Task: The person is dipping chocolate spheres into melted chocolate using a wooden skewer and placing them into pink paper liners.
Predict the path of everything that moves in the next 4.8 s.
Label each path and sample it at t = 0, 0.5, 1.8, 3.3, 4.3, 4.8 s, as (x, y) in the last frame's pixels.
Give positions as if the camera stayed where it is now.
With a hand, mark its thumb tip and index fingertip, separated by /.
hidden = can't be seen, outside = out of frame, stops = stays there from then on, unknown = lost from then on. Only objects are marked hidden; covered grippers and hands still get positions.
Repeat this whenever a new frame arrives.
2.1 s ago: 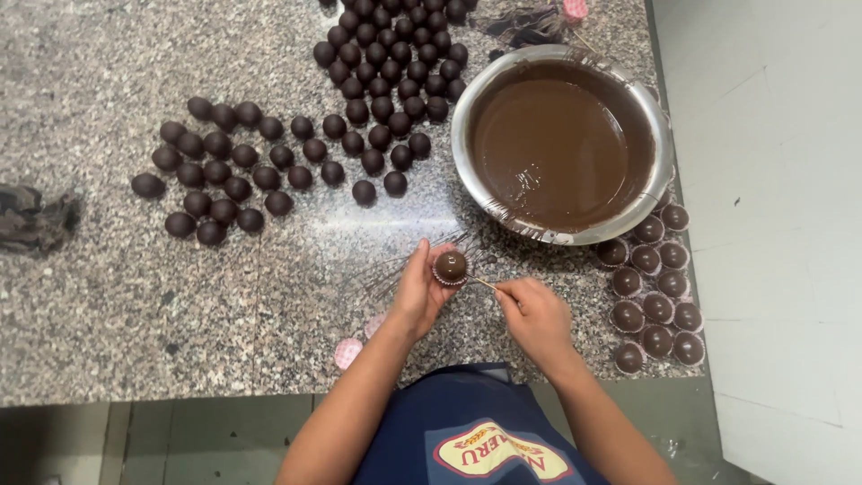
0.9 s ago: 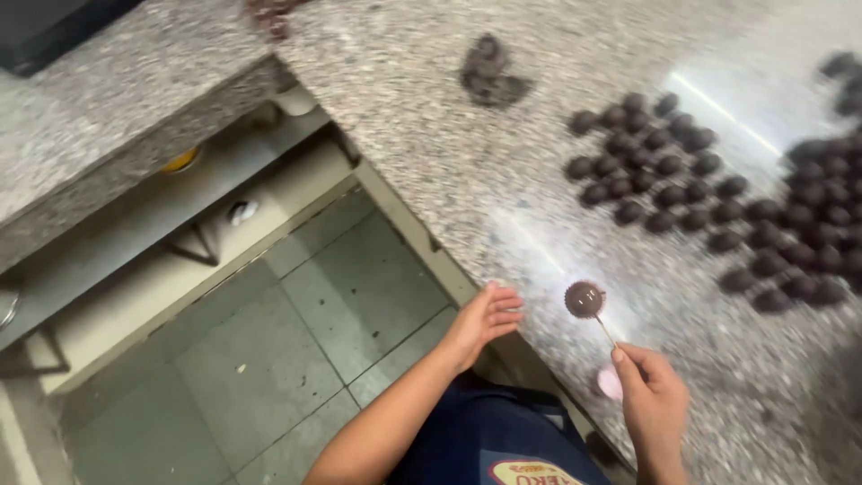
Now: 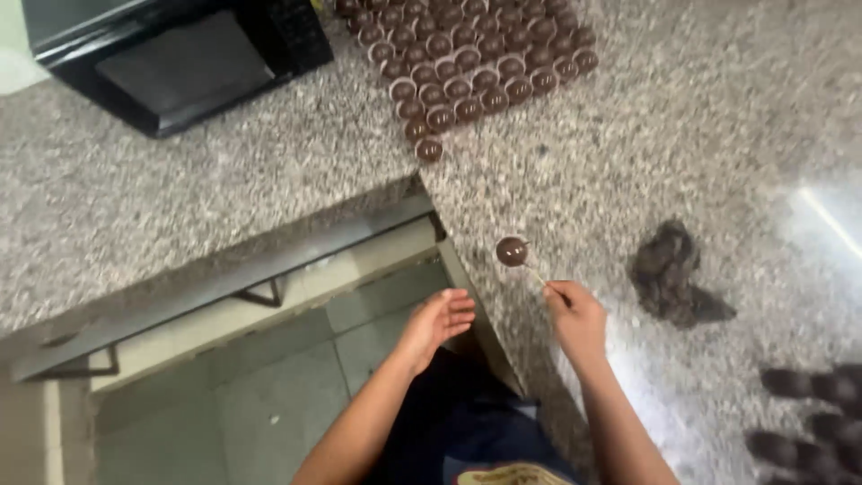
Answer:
wooden skewer: (537, 276) (481, 180) (469, 172) (477, 173) (566, 301) (621, 380)
coated chocolate sphere in pink liner: (512, 252) (462, 165) (450, 159) (466, 152) stops
left hand: (446, 290)/(467, 292) (453, 199)/(469, 199) (439, 165)/(461, 158) (436, 161)/(462, 156) (488, 215)/(501, 205) (507, 210)/(510, 204)
right hand: (550, 291)/(550, 286) (487, 188)/(490, 185) (479, 181)/(481, 178) (486, 180)/(489, 179) (566, 300)/(564, 299) (607, 408)/(606, 398)

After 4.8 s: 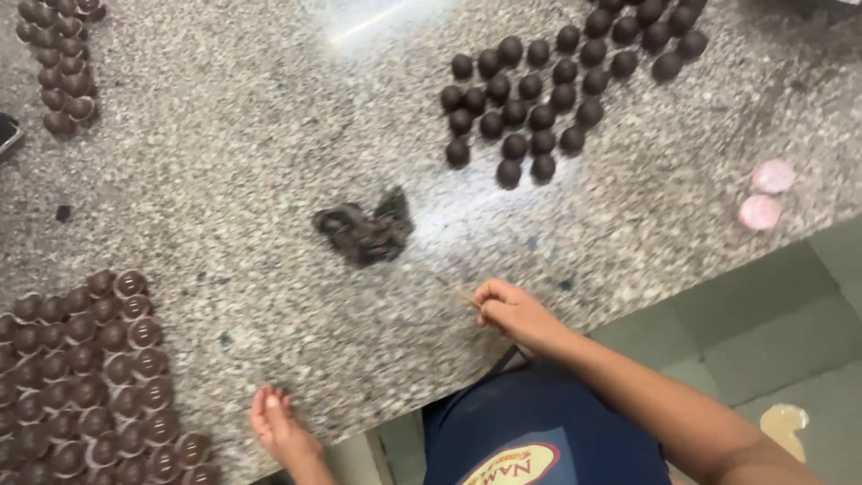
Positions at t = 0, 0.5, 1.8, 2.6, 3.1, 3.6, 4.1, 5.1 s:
wooden skewer: (458, 292) (626, 146) (607, 105) (644, 146) (646, 216) (761, 153) (858, 28) outside
chocolate sphere: (667, 66) (667, 66) (628, 34) (660, 96) (655, 176) (797, 90) outside outside
pink paper liner: (773, 176) (773, 176) (773, 176) (773, 176) (773, 176) (773, 176) (773, 176) (680, 169)
left hand: (269, 400)/(261, 391) (491, 219)/(472, 206) (602, 97)/(587, 57) unknown
right hand: (486, 310)/(477, 307) (645, 144)/(629, 144) (619, 108)/(609, 113) (663, 161)/(647, 161) (672, 235)/(654, 233) (785, 168)/(761, 167) outside/(857, 37) outside

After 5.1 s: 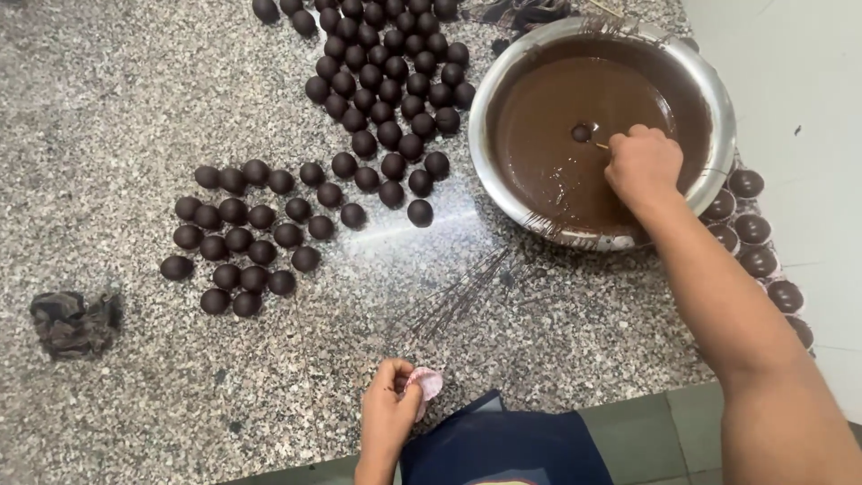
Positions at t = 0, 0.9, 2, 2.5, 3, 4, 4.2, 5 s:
wooden skewer: (602, 145) (606, 146) (604, 146) (601, 159) (605, 171) (595, 191) (593, 195) (589, 203)
chocolate sphere: (582, 132) (576, 134) (570, 123) (566, 134) (573, 143) (566, 172) (562, 173) (561, 181)
pink paper liner: (426, 384) (428, 386) (408, 373) (416, 358) (415, 361) (420, 362) (419, 358) (420, 344)
left hand: (413, 383)/(410, 371) (418, 379)/(416, 367) (401, 367)/(401, 356) (411, 360)/(413, 340) (409, 356)/(415, 337) (415, 358)/(421, 340) (414, 354)/(419, 336) (414, 339)/(419, 324)
right hand: (618, 163)/(618, 155) (623, 152)/(619, 149) (620, 156)/(622, 147) (614, 172)/(615, 169) (616, 182)/(616, 169) (615, 206)/(610, 193) (612, 213)/(607, 197) (608, 219)/(603, 203)

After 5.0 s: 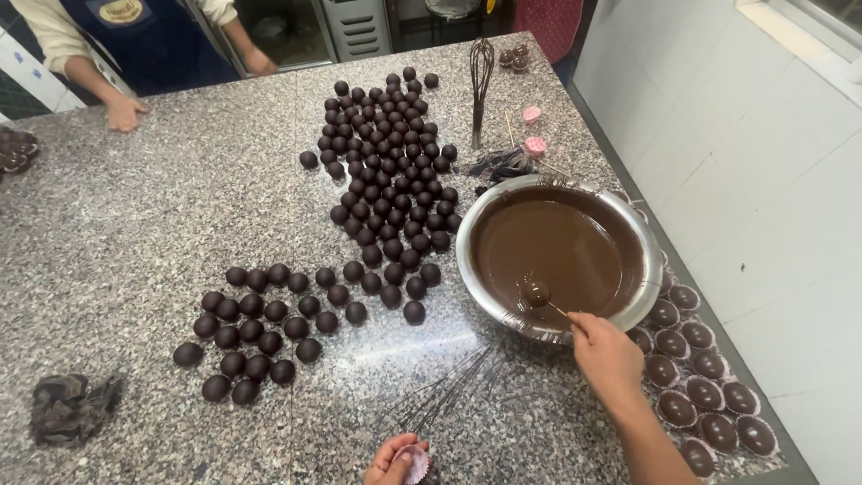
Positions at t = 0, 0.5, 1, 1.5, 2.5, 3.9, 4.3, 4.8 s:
wooden skewer: (560, 311) (565, 307) (565, 307) (568, 308) (566, 312) (542, 334) (459, 419) (426, 450)
chocolate sphere: (536, 292) (541, 287) (542, 288) (544, 287) (542, 294) (515, 318) (426, 412) (398, 443)
pink paper liner: (412, 463) (416, 460) (419, 460) (421, 473) (426, 466) (431, 430) (420, 426) (407, 455)
left hand: (406, 453)/(412, 437) (410, 450)/(416, 434) (413, 451)/(419, 436) (415, 460)/(423, 444) (422, 459)/(430, 441) (423, 425)/(431, 412) (393, 407)/(427, 406) (366, 427)/(403, 417)
right hand: (576, 325)/(572, 312) (581, 325)/(577, 313) (581, 325)/(578, 311) (584, 323)/(580, 311) (583, 330)/(580, 318) (559, 352)/(554, 336) (483, 433)/(475, 419) (446, 459)/(438, 448)

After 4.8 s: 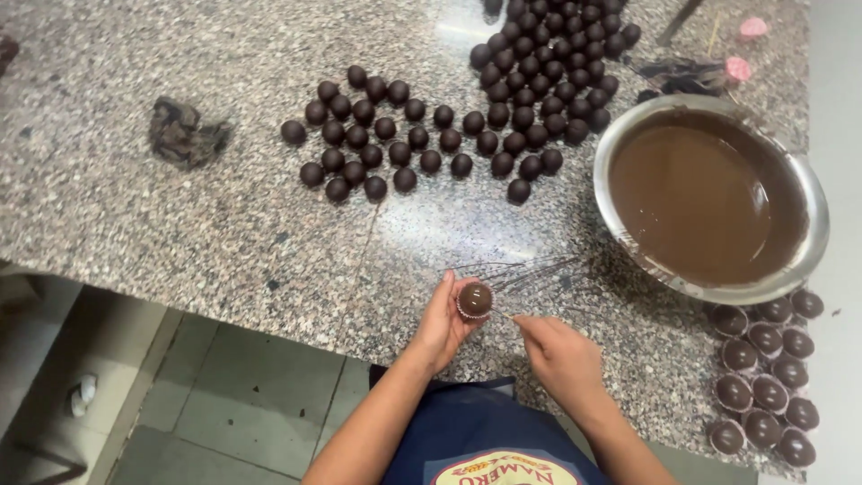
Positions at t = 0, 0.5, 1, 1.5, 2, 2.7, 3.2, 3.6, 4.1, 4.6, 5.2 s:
wooden skewer: (505, 315) (421, 333) (288, 335) (122, 286) (13, 218) (5, 187) outside outside outside outside (8, 183)
chocolate sphere: (474, 299) (403, 318) (272, 328) (122, 287) (24, 219) (16, 189) (4, 191) (3, 186) (2, 188) (1, 188) (2, 174)
pink paper liner: (473, 313) (404, 330) hidden hidden hidden (1, 192) outside outside stops
left hand: (445, 275)/(478, 281) (369, 303)/(401, 299) (211, 387)/(229, 370) outside unknown
right hand: (522, 330)/(517, 319) (442, 346)/(433, 333) (307, 342)/(303, 330) (140, 284)/(136, 275) (23, 221)/(24, 214) (14, 190)/(18, 185) outside/(4, 186) outside/(7, 186) (2, 185)/(10, 182) (2, 184)/(7, 182) (12, 182)/(22, 181)

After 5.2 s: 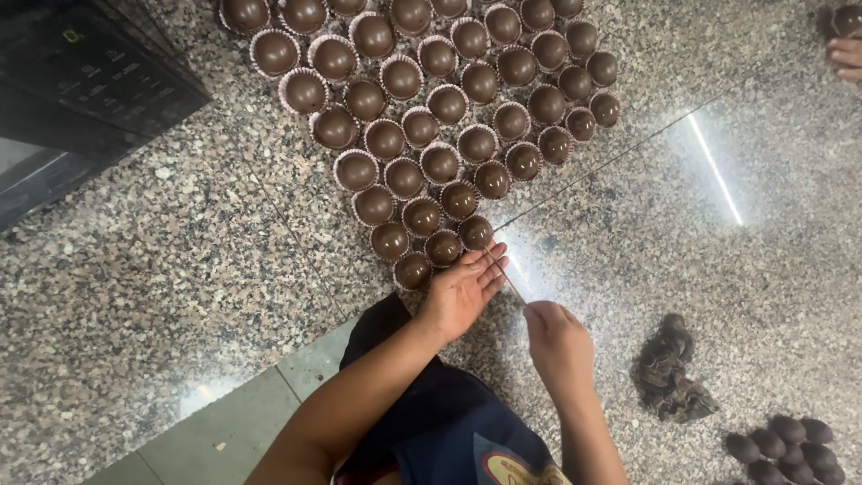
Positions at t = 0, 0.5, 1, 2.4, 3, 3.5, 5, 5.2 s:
wooden skewer: (509, 282) (585, 356) outside outside outside outside outside outside
left hand: (475, 264)/(493, 244) (515, 293)/(526, 260) (613, 392)/(625, 366) outside outside outside outside outside
right hand: (530, 310)/(533, 308) (596, 396)/(595, 393) outside outside outside outside outside outside

